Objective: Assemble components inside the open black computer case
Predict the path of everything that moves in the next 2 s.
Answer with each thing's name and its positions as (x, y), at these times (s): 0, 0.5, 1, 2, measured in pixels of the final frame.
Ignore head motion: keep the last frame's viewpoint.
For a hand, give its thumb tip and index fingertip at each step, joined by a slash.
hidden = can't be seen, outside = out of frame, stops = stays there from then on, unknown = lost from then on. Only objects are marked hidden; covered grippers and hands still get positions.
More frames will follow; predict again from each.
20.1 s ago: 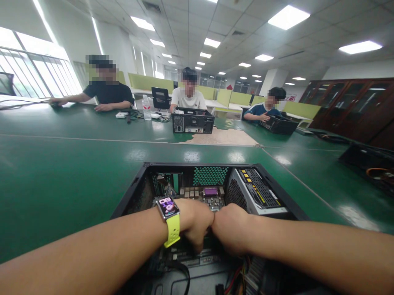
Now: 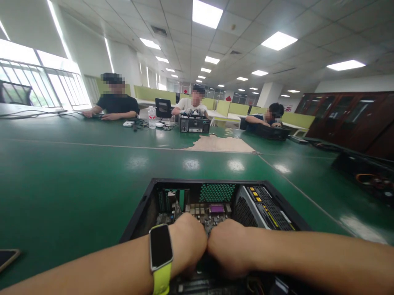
left hand: (190, 283)/(195, 254) (190, 269)/(194, 246) (187, 248)/(189, 235) (191, 265)/(193, 246)
right hand: (227, 273)/(221, 261) (232, 272)/(222, 263) (225, 256)/(219, 248) (227, 268)/(219, 248)

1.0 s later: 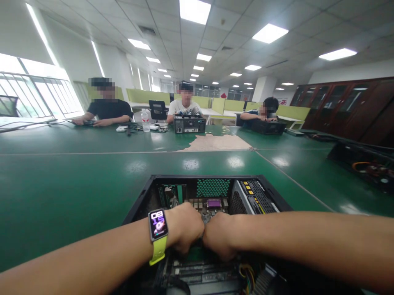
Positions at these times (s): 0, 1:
left hand: (183, 259)/(186, 244) (188, 277)/(190, 255)
right hand: (224, 263)/(218, 254) (227, 275)/(218, 253)

